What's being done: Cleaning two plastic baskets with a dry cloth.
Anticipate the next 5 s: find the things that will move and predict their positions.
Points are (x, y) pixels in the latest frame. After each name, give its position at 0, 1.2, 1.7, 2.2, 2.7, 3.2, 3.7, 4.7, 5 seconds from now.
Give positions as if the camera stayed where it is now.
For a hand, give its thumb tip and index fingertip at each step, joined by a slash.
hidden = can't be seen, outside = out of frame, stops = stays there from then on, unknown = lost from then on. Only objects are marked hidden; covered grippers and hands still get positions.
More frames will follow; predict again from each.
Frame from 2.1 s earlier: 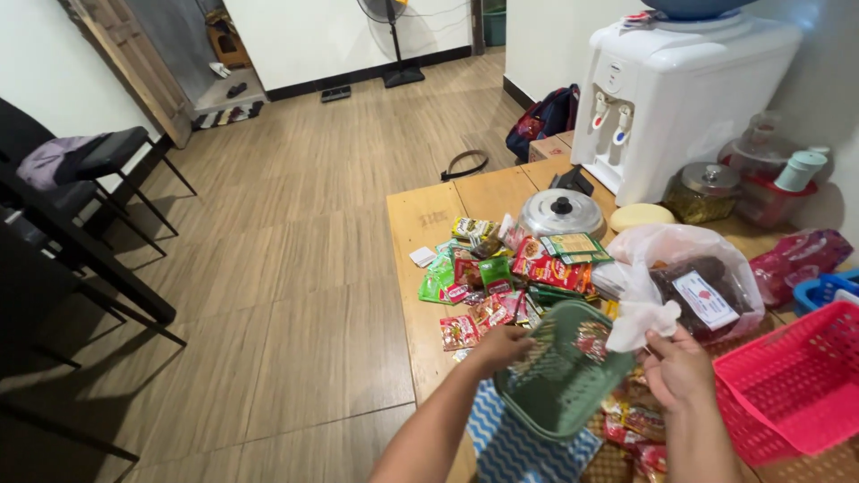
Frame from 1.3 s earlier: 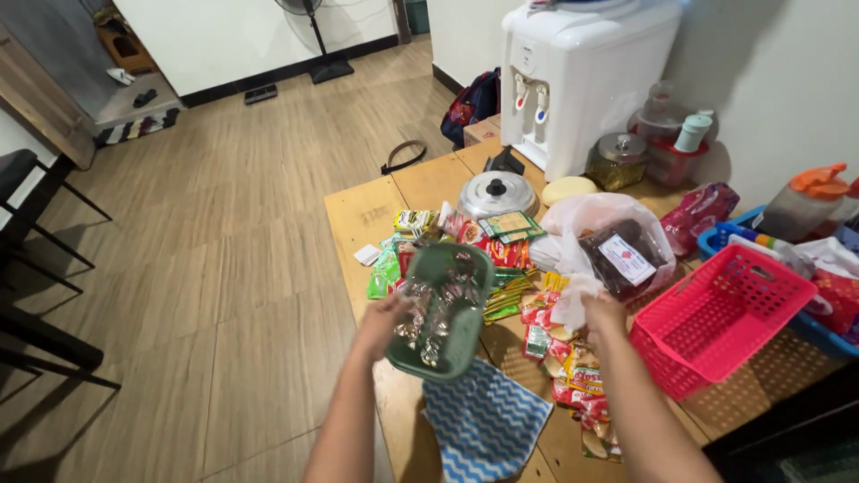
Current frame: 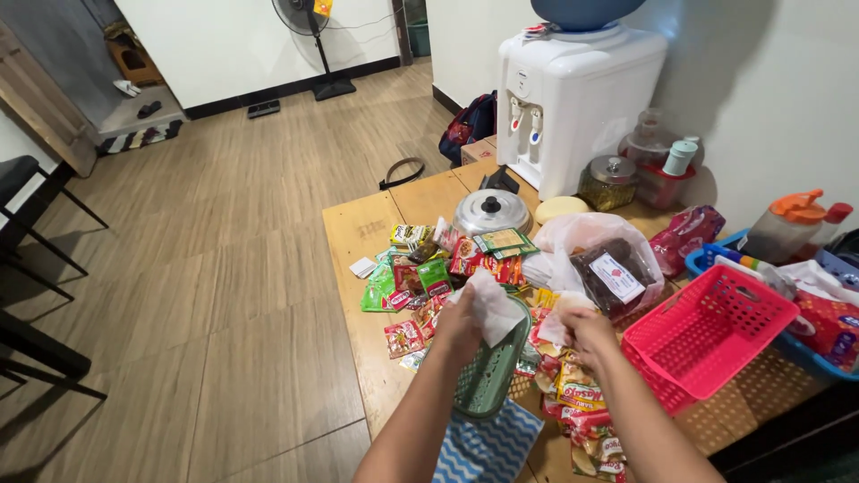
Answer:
white wiping cloth: (497, 309) (521, 317) (522, 320) (530, 329) (528, 336) (529, 340) (520, 322) (525, 349) (520, 342)
left hand: (469, 285)/(484, 284) (512, 299)/(524, 298) (518, 305)/(529, 300) (522, 307)/(535, 295) (501, 301)/(504, 327) (504, 304)/(514, 301) (512, 313)/(515, 307) (518, 329)/(514, 325) (521, 319)/(516, 302)
right hand: (557, 311)/(555, 309) (536, 332)/(527, 281) (534, 320)/(536, 285) (542, 331)/(542, 285) (540, 337)/(533, 292) (543, 340)/(531, 293) (547, 318)/(528, 301) (542, 320)/(545, 315) (535, 311)/(535, 284)

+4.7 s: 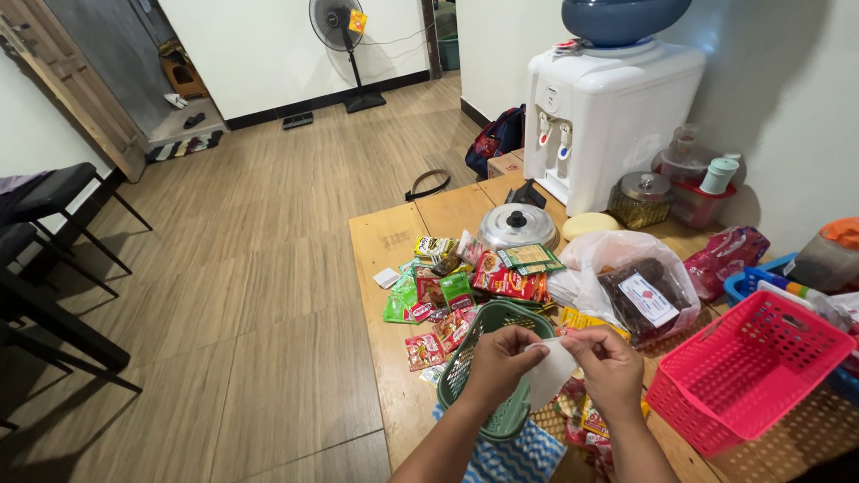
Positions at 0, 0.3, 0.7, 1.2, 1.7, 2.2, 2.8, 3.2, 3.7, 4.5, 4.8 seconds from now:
white wiping cloth: (550, 370) (545, 363) (564, 349) (563, 310) (574, 317) (584, 324) (596, 324) (599, 321) (592, 324) stops
left hand: (543, 349)/(540, 345) (547, 339)/(542, 321) (568, 326)/(557, 293) (528, 306)/(536, 305) (529, 318)/(532, 305) (548, 324)/(544, 316) (572, 337)/(568, 340) (576, 337)/(577, 343) (569, 332)/(561, 336) (563, 327)/(580, 315) (564, 341)/(568, 336)
right hand: (568, 341)/(572, 336) (561, 331)/(562, 303) (565, 325)/(565, 319) (602, 288)/(599, 285) (615, 283)/(606, 281) (606, 288)/(599, 293) (610, 288)/(604, 291) stops

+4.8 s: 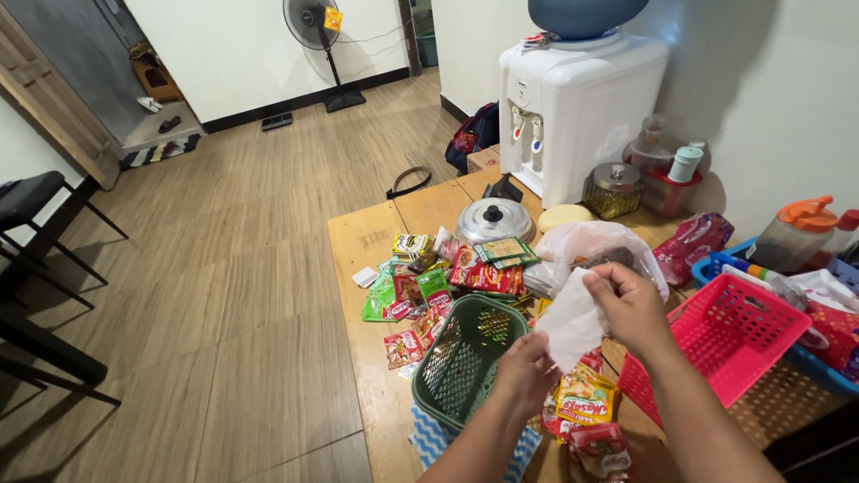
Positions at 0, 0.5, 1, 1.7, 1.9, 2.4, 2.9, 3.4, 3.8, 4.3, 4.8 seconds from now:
green perforated plastic basket: (467, 360) (467, 360) (467, 360) (481, 363) (481, 369) (475, 364) (473, 361) (471, 363) (484, 362) stops
white wiping cloth: (572, 321) (569, 338) (552, 336) (501, 315) (489, 305) (484, 345) (476, 338) hidden hidden hidden hidden
left hand: (545, 337)/(550, 331) (563, 355)/(564, 324) (543, 331)/(552, 322) (463, 350)/(448, 326) (457, 360)/(465, 337) (445, 357)/(458, 342) (440, 353)/(450, 335) (435, 353)/(446, 338) (462, 348)/(468, 318) (462, 355)/(473, 319) (471, 353)/(482, 325)
right hand: (591, 278)/(586, 281) (578, 299)/(568, 298) (577, 285)/(569, 275) (503, 313)/(512, 305) (497, 314)/(503, 302) (511, 379)/(510, 373) (482, 360)/(483, 351) (498, 356)/(500, 349) (484, 340)/(488, 333) (447, 380)/(437, 367) (462, 363)/(454, 344)

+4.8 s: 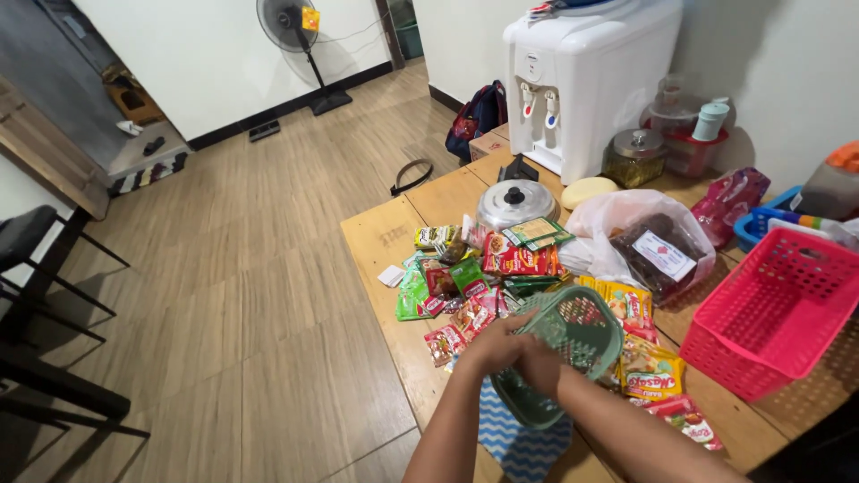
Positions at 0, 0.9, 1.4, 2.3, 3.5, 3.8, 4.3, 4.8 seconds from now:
left hand: (535, 339)/(540, 309) (536, 345)/(544, 327) (535, 341)/(541, 320) (538, 318)/(537, 309) (544, 323)/(544, 310) (521, 379)/(494, 323) (527, 334)/(520, 280) (543, 322)/(548, 282)
right hand: (515, 351)/(501, 331) (530, 345)/(521, 327) (536, 339)/(539, 332) (497, 353)/(484, 337) (553, 352)/(546, 333) (545, 338)/(542, 315) (517, 342)/(516, 338) (501, 355)/(494, 348)

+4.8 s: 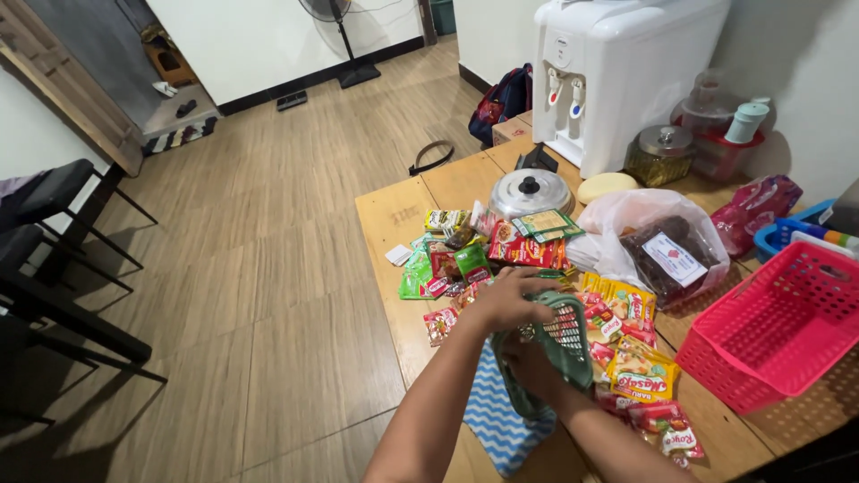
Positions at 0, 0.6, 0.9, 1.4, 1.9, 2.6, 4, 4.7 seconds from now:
green perforated plastic basket: (545, 349) (546, 348) (547, 348) (552, 362) (538, 356) (527, 351) stops
left hand: (549, 325)/(559, 285) (547, 315)/(560, 284) (550, 319)/(560, 284) (553, 334)/(562, 295) (530, 336)/(525, 293) (539, 327)/(540, 290) stops
right hand: (506, 353)/(499, 346) (532, 357)/(535, 343) (518, 374)/(510, 364) (524, 397)/(524, 394) (542, 402)/(508, 387) (539, 369)/(533, 356) (572, 402)/(553, 372) (540, 403)/(525, 377)

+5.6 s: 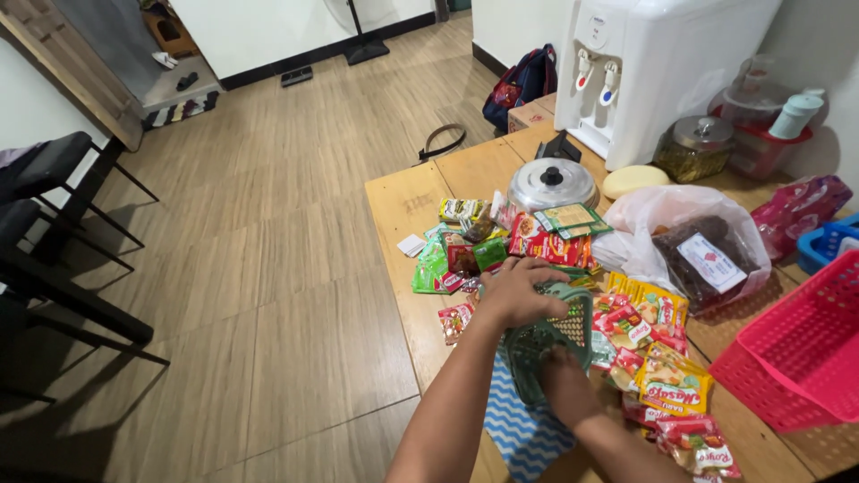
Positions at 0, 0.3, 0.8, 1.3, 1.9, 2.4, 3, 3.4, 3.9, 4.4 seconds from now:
green perforated plastic basket: (548, 342) (548, 335) (547, 332) (547, 328) (547, 334) (553, 306) (554, 327) stops
left hand: (559, 318)/(565, 281) (555, 317)/(561, 278) (553, 313)/(558, 276) (556, 314)/(559, 276) (571, 305)/(562, 273) (562, 356)/(500, 286) (549, 341)/(534, 278) stops
right hand: (549, 370)/(543, 361) (526, 348)/(525, 336) (527, 365)/(509, 351) (542, 376)/(529, 370) (575, 369)/(570, 362) (559, 352)/(557, 354) (527, 346)/(524, 333) (506, 333)/(505, 302) (530, 323)/(526, 300) (510, 353)/(501, 327)

